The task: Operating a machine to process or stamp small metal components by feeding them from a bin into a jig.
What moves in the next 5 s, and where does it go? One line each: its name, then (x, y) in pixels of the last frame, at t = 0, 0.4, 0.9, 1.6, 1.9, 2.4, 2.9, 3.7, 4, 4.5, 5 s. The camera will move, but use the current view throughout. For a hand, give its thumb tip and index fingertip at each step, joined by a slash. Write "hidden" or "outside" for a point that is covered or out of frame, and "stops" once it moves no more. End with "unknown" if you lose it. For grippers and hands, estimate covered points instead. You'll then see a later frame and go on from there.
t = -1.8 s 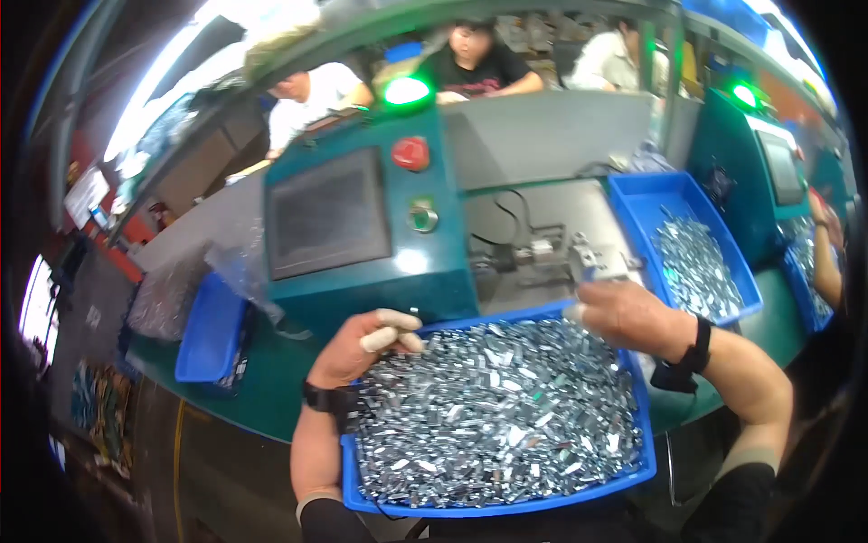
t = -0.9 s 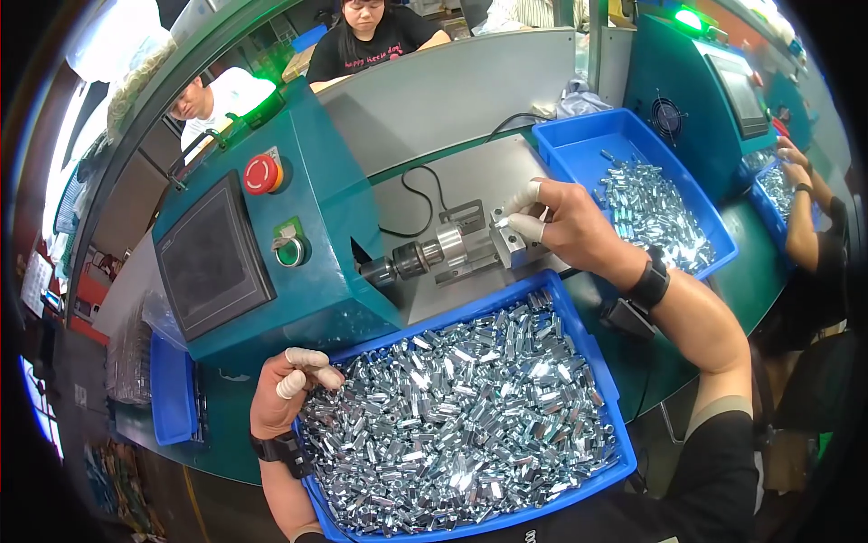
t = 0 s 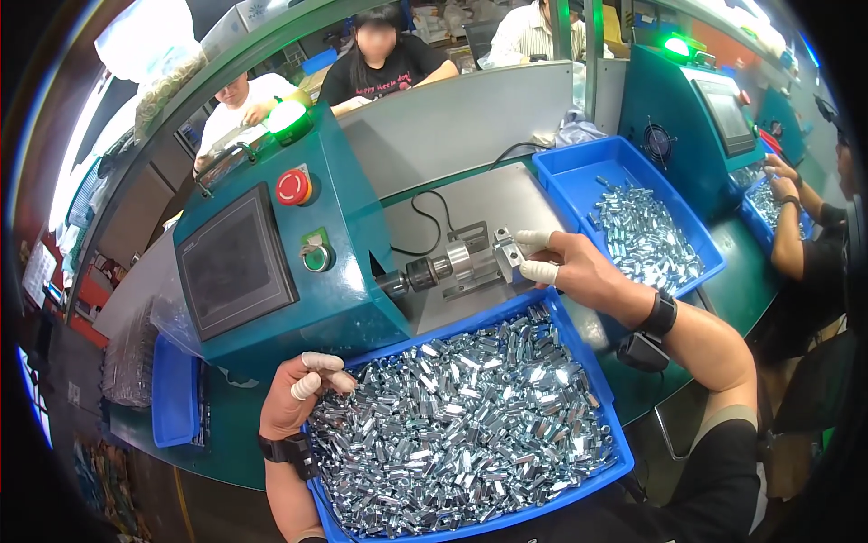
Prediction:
sliding metal jig block: (511, 258) (508, 261) (489, 267) (483, 264) (481, 267) (480, 266) (512, 260) stops
right hand: (524, 266)/(518, 239) (525, 264)/(513, 250) (523, 268)/(505, 260) (519, 273)/(493, 263) (516, 274)/(491, 263) (514, 270)/(493, 267) (525, 243)/(522, 253) (604, 202)/(607, 178) (586, 302)/(571, 283) (553, 344)/(548, 336) (555, 346)/(540, 335)

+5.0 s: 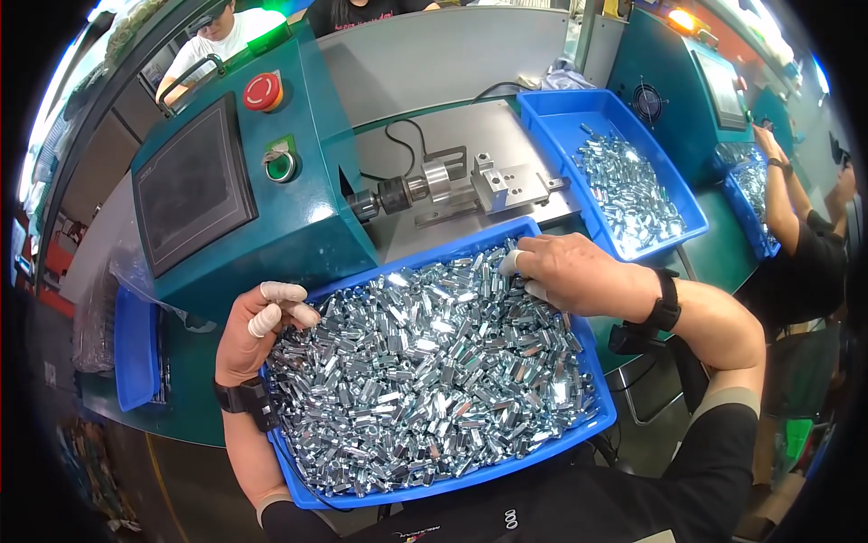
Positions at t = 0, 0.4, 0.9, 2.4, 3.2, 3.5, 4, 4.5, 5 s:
sliding metal jig block: (492, 185) (492, 185) (492, 185) (463, 192) (467, 190) (494, 190) stops
small silver hex part: (510, 277) (491, 158) (485, 166) hidden hidden hidden hidden hidden hidden
small silver hex part: hidden hidden hidden hidden hidden hidden hidden (507, 271) (506, 169)
right hand: (534, 285)/(518, 273) (507, 165)/(504, 155) (499, 173)/(494, 160) (490, 201)/(468, 187) (488, 180)/(476, 183) (491, 162)/(502, 161) (552, 128)/(559, 110) (527, 278)/(515, 267) (517, 184)/(519, 176)

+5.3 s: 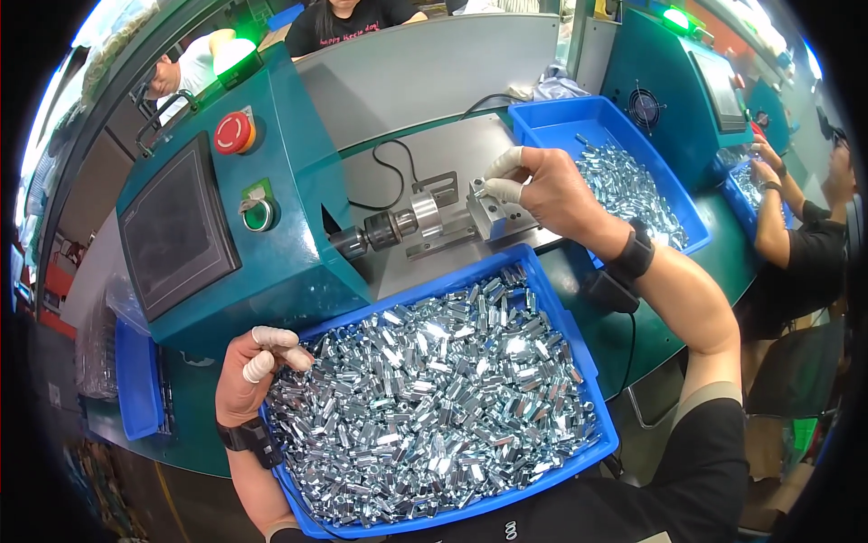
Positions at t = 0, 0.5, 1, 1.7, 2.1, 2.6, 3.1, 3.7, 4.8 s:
sliding metal jig block: (488, 212) (485, 211) (479, 215) (451, 220) (448, 219) (452, 221) (486, 214) stops
right hand: (491, 189)/(494, 182) (504, 217)/(501, 190) (497, 221)/(484, 205) (482, 226)/(460, 217) (480, 224)/(456, 218) (483, 217)/(463, 215) (482, 185)/(483, 179) (525, 175)/(518, 140) (514, 288)/(512, 284)

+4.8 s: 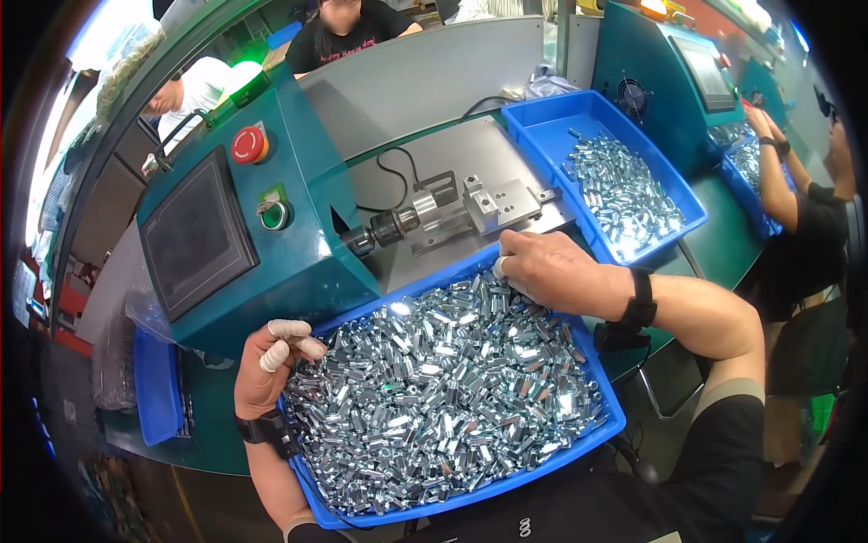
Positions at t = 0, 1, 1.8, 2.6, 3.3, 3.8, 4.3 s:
sliding metal jig block: (483, 206) (483, 206) (485, 207) (459, 215) (452, 214) (453, 216) (481, 212)
small silver hex part: (499, 278) (468, 190) hidden hidden hidden hidden hidden
right hand: (518, 277)/(516, 274) (498, 198)/(477, 185) (503, 216)/(484, 197) (490, 220)/(468, 212) (485, 225)/(461, 214) (480, 213)/(467, 215) (470, 193)/(483, 178)

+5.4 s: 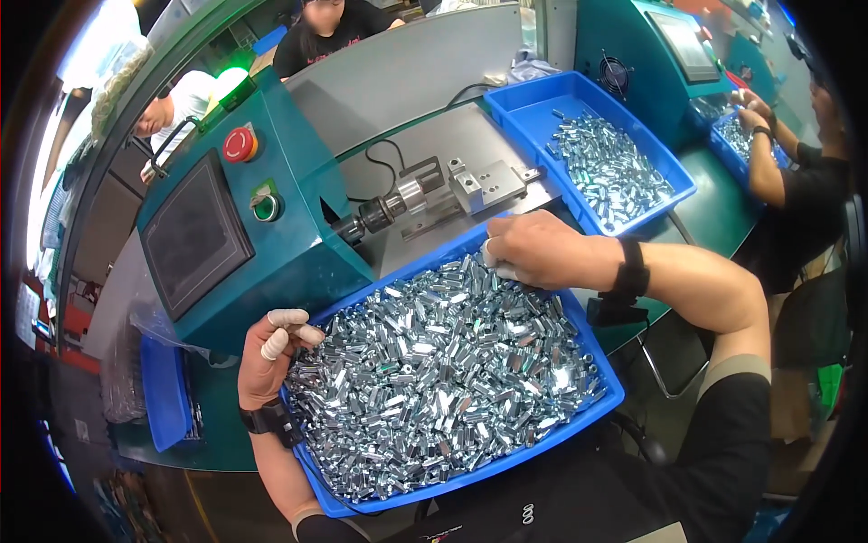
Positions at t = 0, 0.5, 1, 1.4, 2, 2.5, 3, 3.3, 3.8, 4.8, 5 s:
sliding metal jig block: (468, 187) (468, 187) (468, 187) (463, 186) (441, 197) (434, 196) (433, 198) (437, 197) (466, 189) stops
small silver hex part: (490, 267) (456, 166) (452, 171) hidden hidden hidden hidden hidden hidden hidden hidden
small silver hex part: hidden hidden hidden hidden hidden hidden hidden hidden hidden (466, 198) (457, 164)
right hand: (502, 268)/(496, 259) (471, 166)/(468, 162) (467, 175)/(463, 164) (479, 197)/(466, 162) (467, 203)/(451, 189) (465, 195)/(445, 194) (462, 195)/(441, 193) (455, 189)/(443, 189) (457, 170)/(456, 140) (474, 211)/(472, 202) (474, 169)/(469, 164)

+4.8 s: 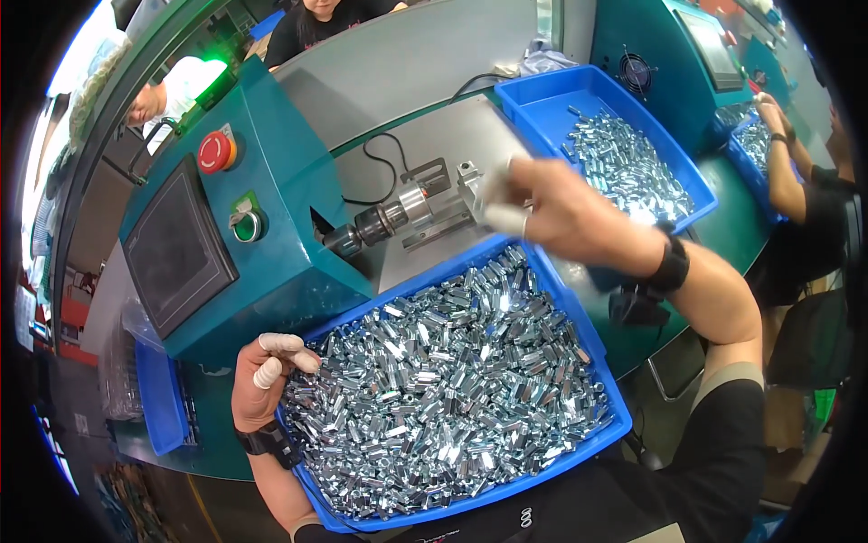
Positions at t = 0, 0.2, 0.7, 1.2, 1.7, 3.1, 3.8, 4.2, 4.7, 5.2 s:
sliding metal jig block: (475, 193) (475, 193) (475, 193) (477, 193) (463, 202) (440, 208) (466, 198) (479, 194) stops
small silver hex part: (480, 210) (470, 169) (466, 176) hidden hidden hidden hidden (575, 152) hidden hidden
small silver hex part: hidden hidden hidden hidden hidden hidden hidden hidden (497, 310) (490, 164)
right hand: (490, 228)/(487, 215) (490, 176)/(484, 170) (484, 176)/(480, 171) (493, 192)/(485, 182) (482, 206)/(467, 188) (471, 210)/(452, 201) (460, 183)/(465, 152) (579, 132)/(568, 109) (512, 311)/(506, 298) (505, 165)/(501, 153)

